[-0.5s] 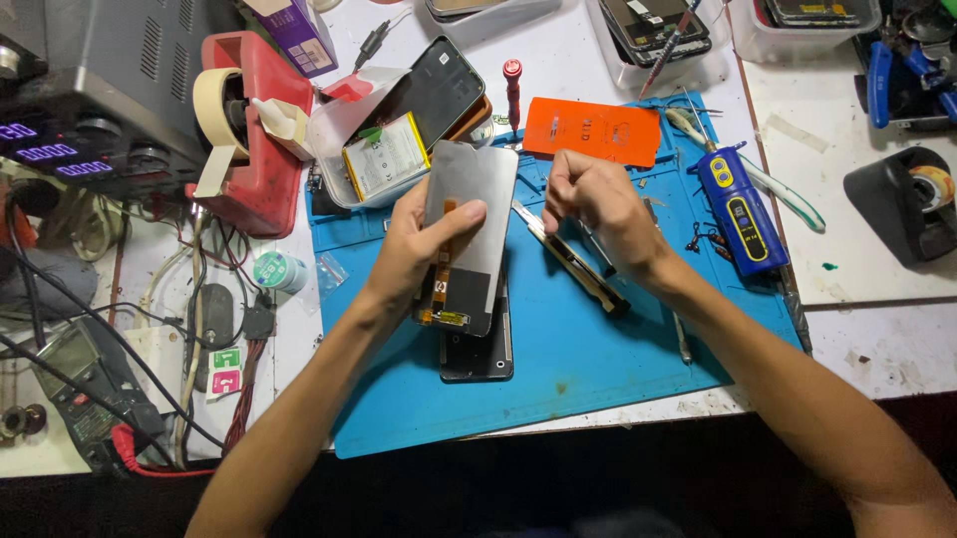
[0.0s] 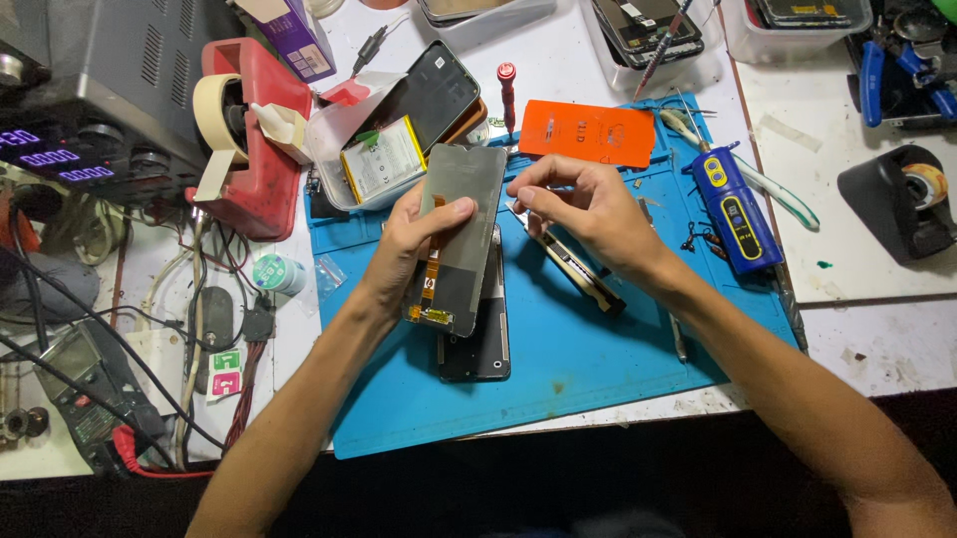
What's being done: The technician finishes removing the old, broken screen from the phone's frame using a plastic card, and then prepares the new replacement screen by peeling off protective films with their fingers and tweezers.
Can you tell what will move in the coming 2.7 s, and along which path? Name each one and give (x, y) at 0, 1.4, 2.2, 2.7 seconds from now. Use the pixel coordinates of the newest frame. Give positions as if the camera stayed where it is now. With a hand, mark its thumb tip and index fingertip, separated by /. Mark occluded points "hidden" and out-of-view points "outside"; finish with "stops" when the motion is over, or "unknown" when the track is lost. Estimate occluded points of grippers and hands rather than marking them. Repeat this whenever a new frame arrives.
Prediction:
phone replacement screen with orange flex cable: (458, 239) (483, 248) (435, 202) (443, 185)
left hand: (479, 201)/(475, 195) (502, 231)/(503, 213) (435, 171)/(434, 156) (439, 169)/(441, 143)
right hand: (521, 195)/(508, 194) (530, 225)/(534, 229) (523, 191)/(531, 231) (502, 230)/(495, 235)

